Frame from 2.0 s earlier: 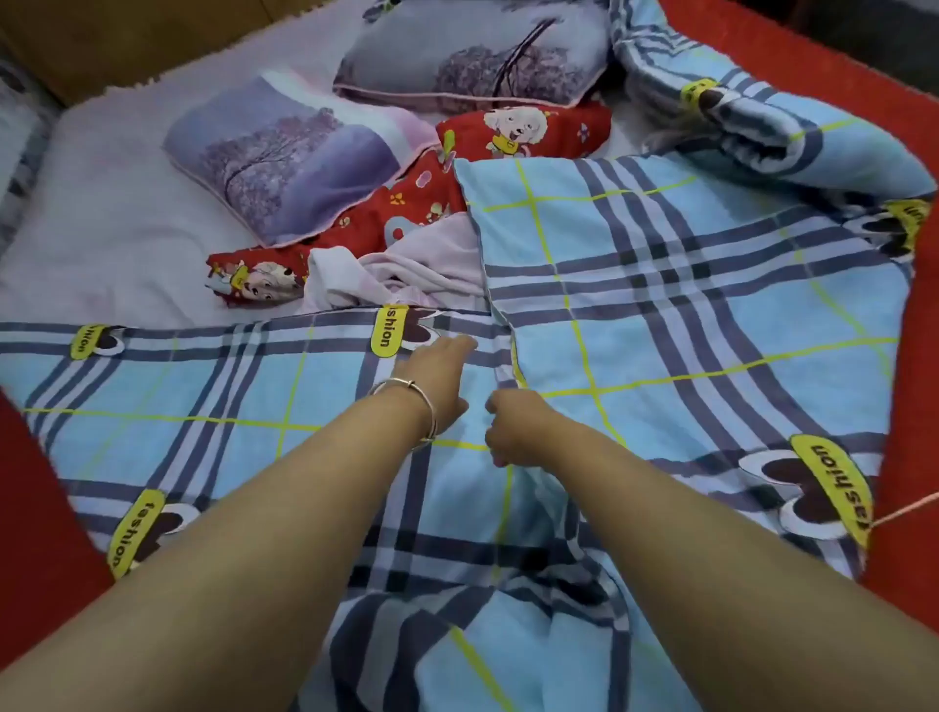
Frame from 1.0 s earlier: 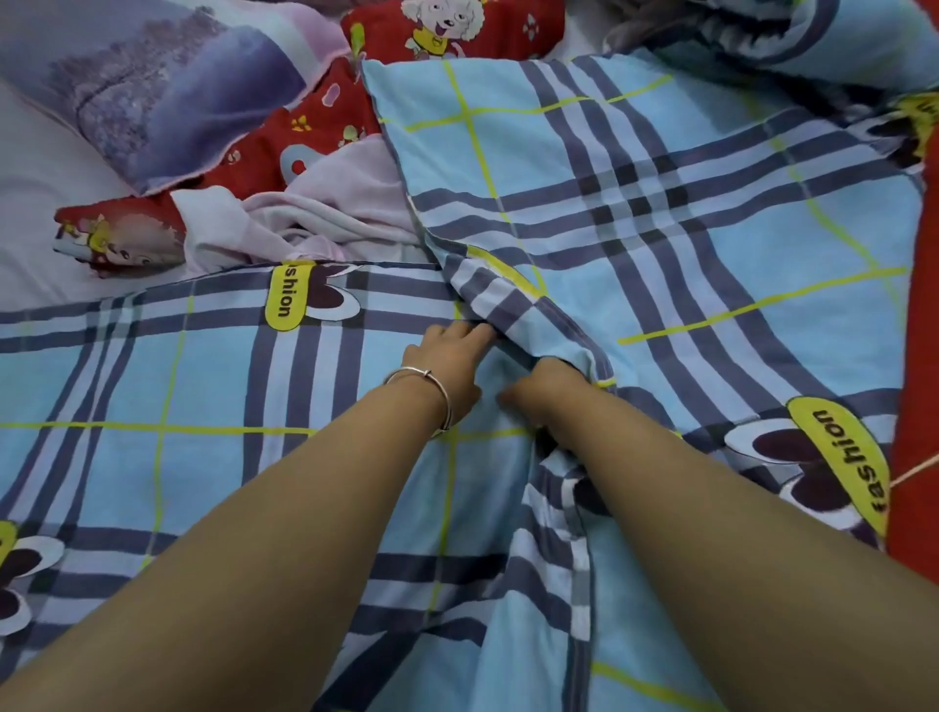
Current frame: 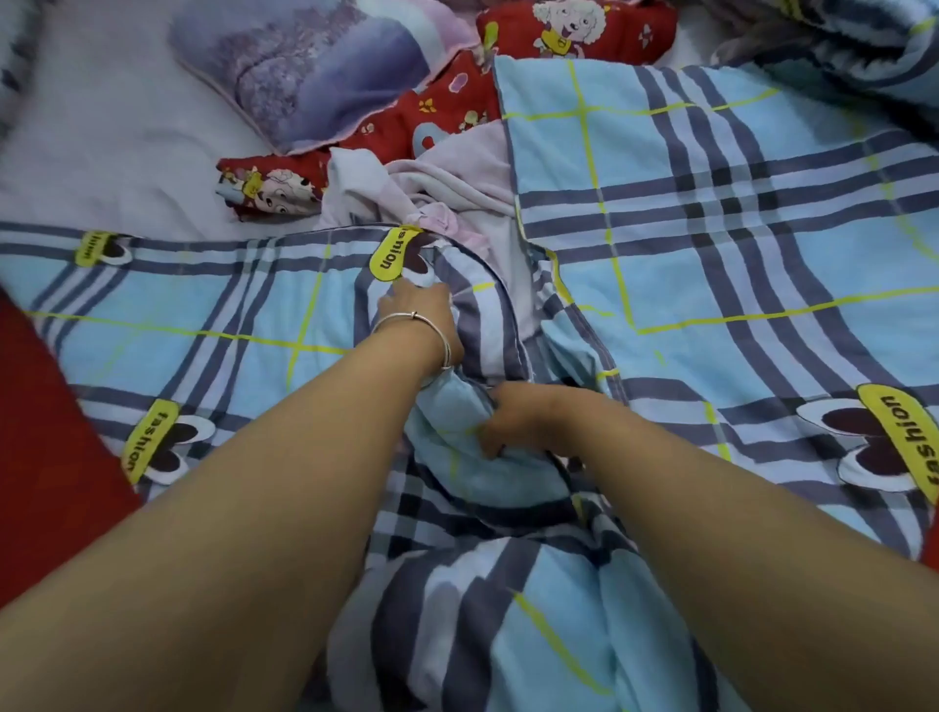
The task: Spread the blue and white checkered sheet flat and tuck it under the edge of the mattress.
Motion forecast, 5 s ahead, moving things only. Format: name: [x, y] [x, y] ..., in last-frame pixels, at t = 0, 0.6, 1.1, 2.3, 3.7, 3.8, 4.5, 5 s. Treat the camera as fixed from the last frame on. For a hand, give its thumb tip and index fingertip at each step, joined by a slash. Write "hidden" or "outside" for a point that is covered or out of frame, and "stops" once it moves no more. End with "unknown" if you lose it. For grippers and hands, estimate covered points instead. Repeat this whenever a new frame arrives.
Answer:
blue and white checkered sheet: [587, 338] [490, 414] [288, 500] [79, 674] outside outside outside [209, 678]
left hand: [448, 339]/[432, 302] [229, 433]/[236, 340] [74, 543]/[103, 429] outside outside outside outside outside
right hand: [481, 447]/[478, 425] [307, 571]/[330, 514] [138, 644]/[167, 610] outside outside outside outside outside/[277, 676]

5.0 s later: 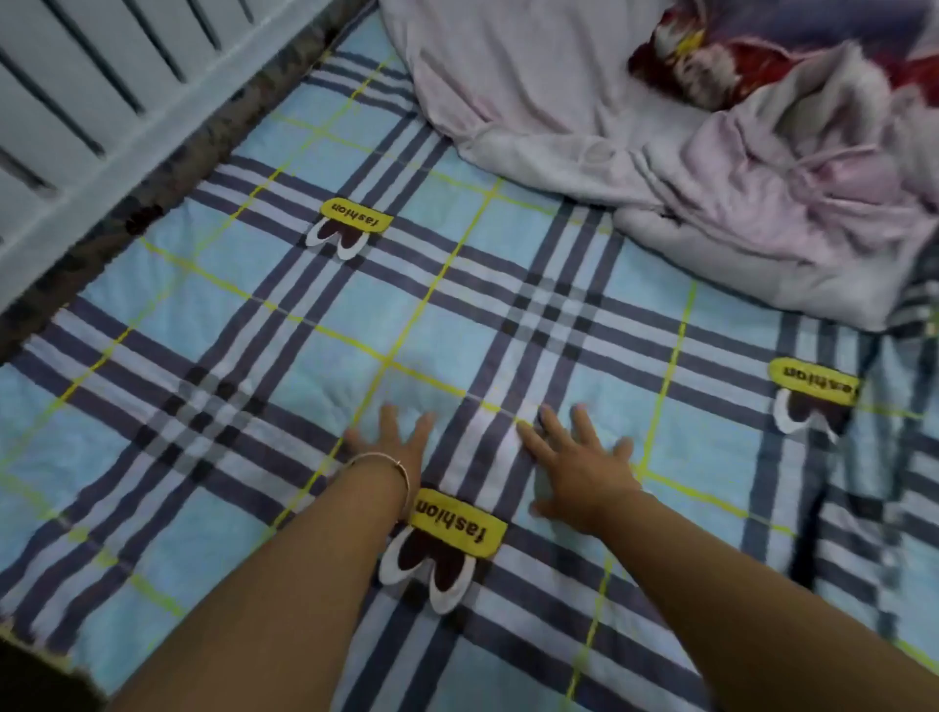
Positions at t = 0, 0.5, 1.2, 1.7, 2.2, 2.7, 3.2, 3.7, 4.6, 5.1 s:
blue and white checkered sheet: [469, 374] [635, 412] [775, 451] [894, 522] outside outside outside outside outside outside
left hand: [403, 504]/[427, 410] [624, 542]/[608, 494] [927, 645]/[911, 599] outside outside outside outside outside outside outside
right hand: [527, 499]/[517, 415] [805, 527]/[772, 512] outside/[889, 439] outside outside outside outside outside unknown

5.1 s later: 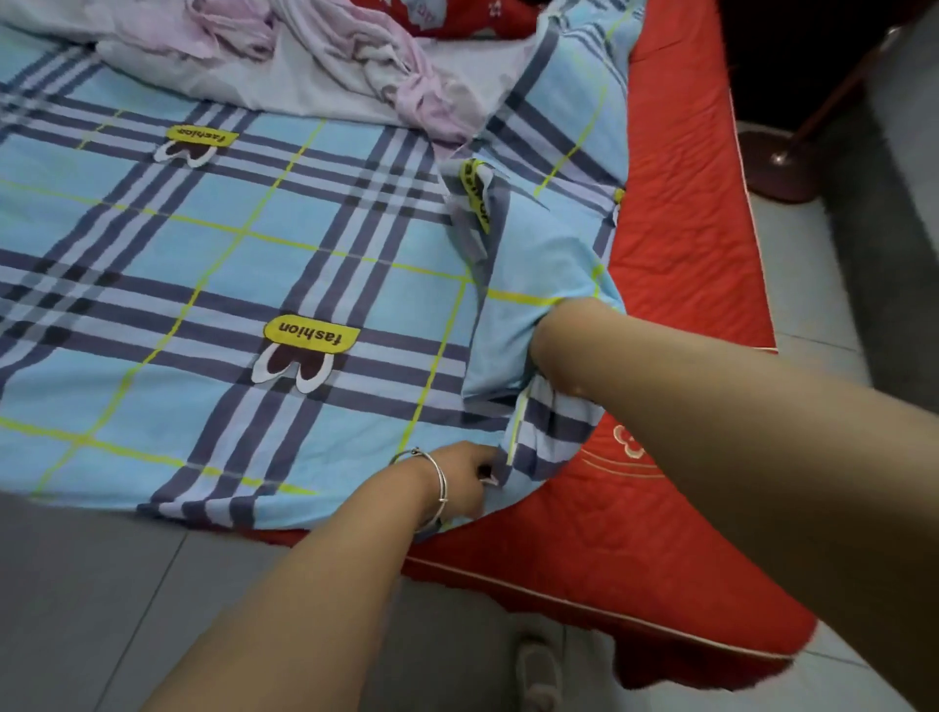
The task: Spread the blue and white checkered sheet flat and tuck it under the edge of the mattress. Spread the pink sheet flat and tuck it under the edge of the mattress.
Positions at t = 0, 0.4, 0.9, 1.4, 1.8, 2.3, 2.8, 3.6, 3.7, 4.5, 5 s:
blue and white checkered sheet: [337, 286] [375, 295] [395, 322] [428, 331] [499, 340] [525, 349] [488, 352] [421, 320] [318, 258] stops
pink floral sheet: [293, 59] [293, 59] [293, 59] [293, 59] [293, 59] [293, 59] [293, 59] [293, 59] [293, 59] [293, 59] [360, 92]
right hand: [545, 369]/[542, 358] [612, 435]/[603, 423] [691, 402]/[680, 416] [769, 349]/[757, 294] [806, 428]/[799, 394] [794, 454]/[769, 437] [710, 414]/[701, 396] [438, 303]/[440, 293] [420, 277]/[421, 269] [326, 139]/[337, 121] [393, 108]/[424, 93]

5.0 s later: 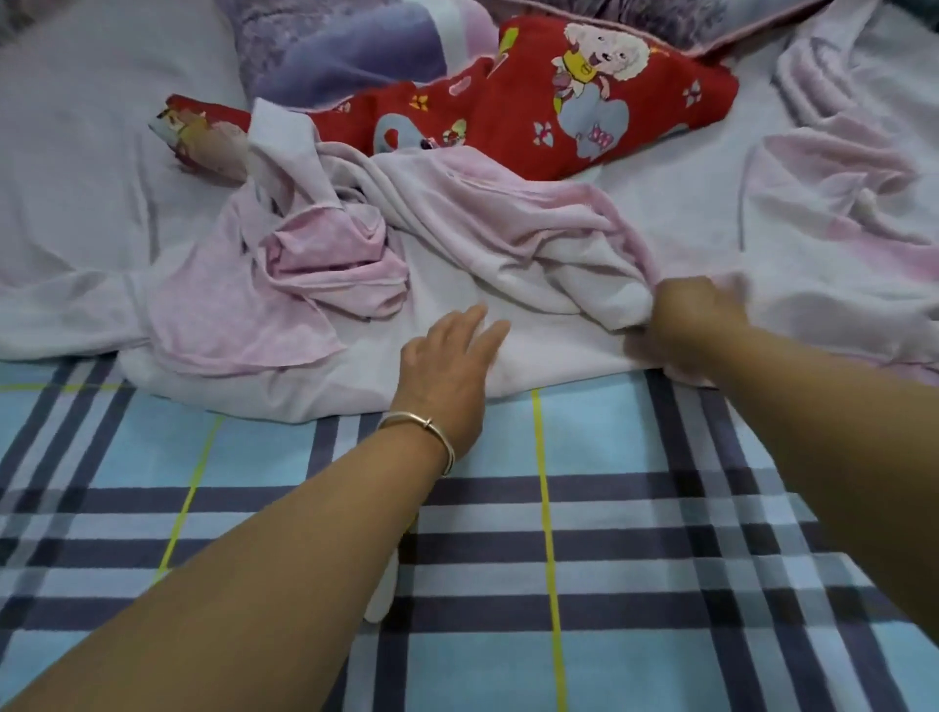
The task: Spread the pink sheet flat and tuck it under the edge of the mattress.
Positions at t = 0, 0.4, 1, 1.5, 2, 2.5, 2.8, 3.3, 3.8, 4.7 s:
pink floral sheet: [484, 264] [570, 296] [558, 341] [567, 341] [563, 385] [527, 382] [523, 416] [524, 435] [474, 442] [483, 466]
left hand: [473, 373]/[501, 305] [576, 379]/[585, 353] outside outside/[601, 654] outside [306, 675]/[339, 694] [245, 631]/[259, 507] [53, 547]/[54, 542] outside/[20, 613] [38, 488]/[33, 488]
right hand: [633, 331]/[665, 282] [716, 440]/[704, 430] [933, 684]/[894, 597] outside/[651, 689] outside [342, 600]/[360, 545] outside [110, 676]/[138, 644] outside/[25, 549] [82, 555]/[107, 552]

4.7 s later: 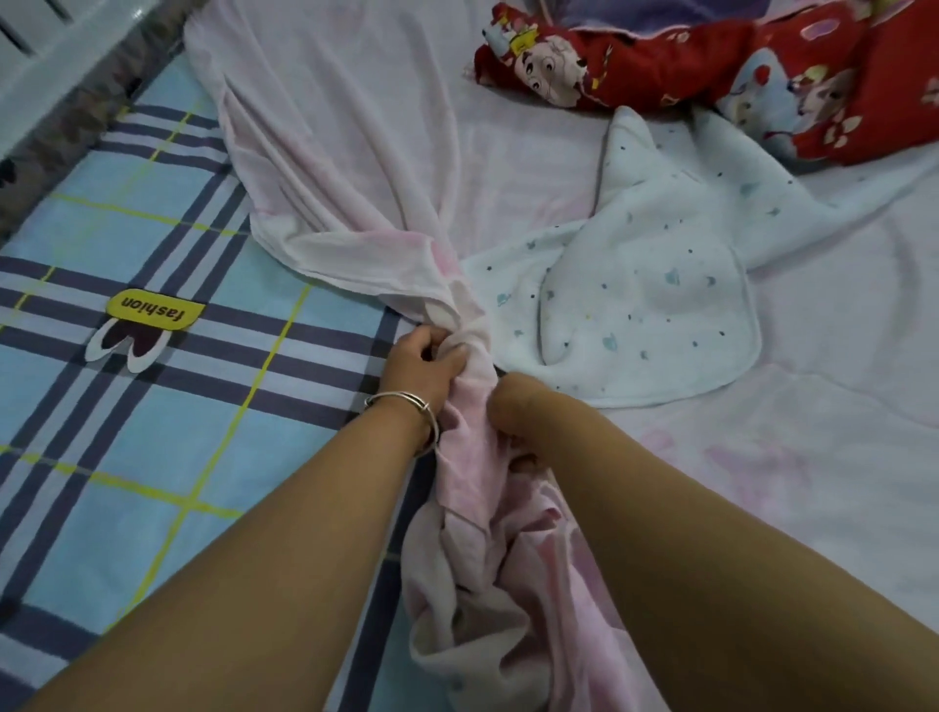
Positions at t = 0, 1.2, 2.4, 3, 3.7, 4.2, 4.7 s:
pink floral sheet: [646, 426] [320, 308] [223, 308] [187, 282] [120, 215] [86, 212] [11, 219]
left hand: [462, 343]/[460, 342] [143, 493]/[140, 440] outside outside outside outside outside
right hand: [491, 407]/[486, 411] [213, 442]/[240, 450] [97, 389]/[84, 374] [31, 477]/[24, 482] outside outside outside

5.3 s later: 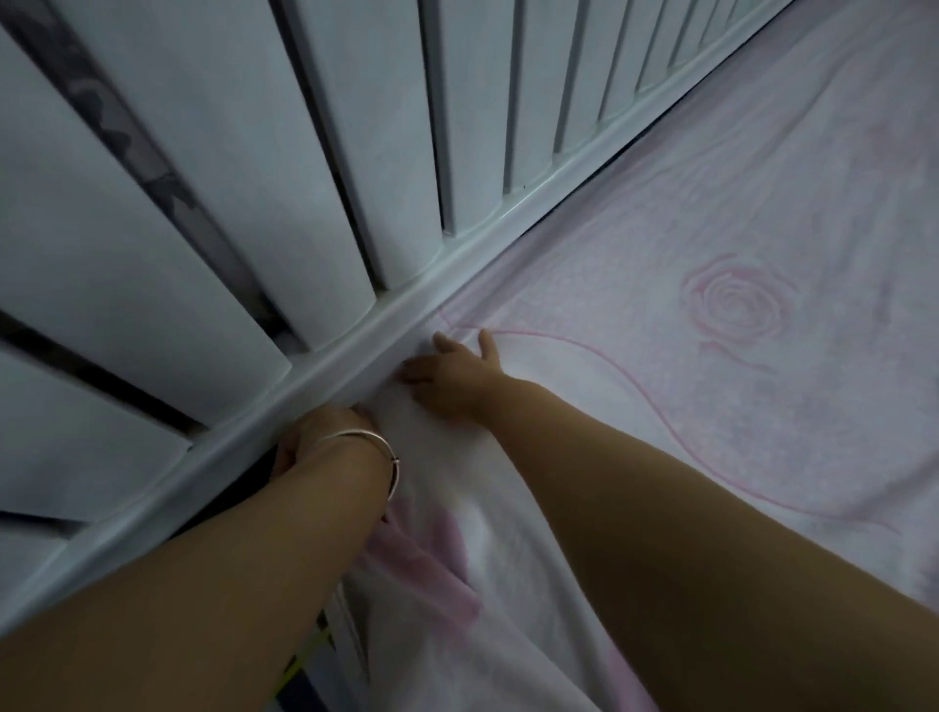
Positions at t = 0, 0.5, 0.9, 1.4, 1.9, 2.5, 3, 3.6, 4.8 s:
pink floral sheet: [690, 367] [738, 363] [666, 410] [836, 614] outside outside outside outside outside
left hand: [345, 418]/[326, 409] [437, 410]/[440, 345] [404, 410]/[407, 392] outside/[449, 687] outside outside outside outside outside
right hand: [412, 378]/[391, 365] [523, 332]/[528, 294] [434, 415]/[417, 378] outside outside outside outside [109, 701]/[143, 701] outside/[81, 689]

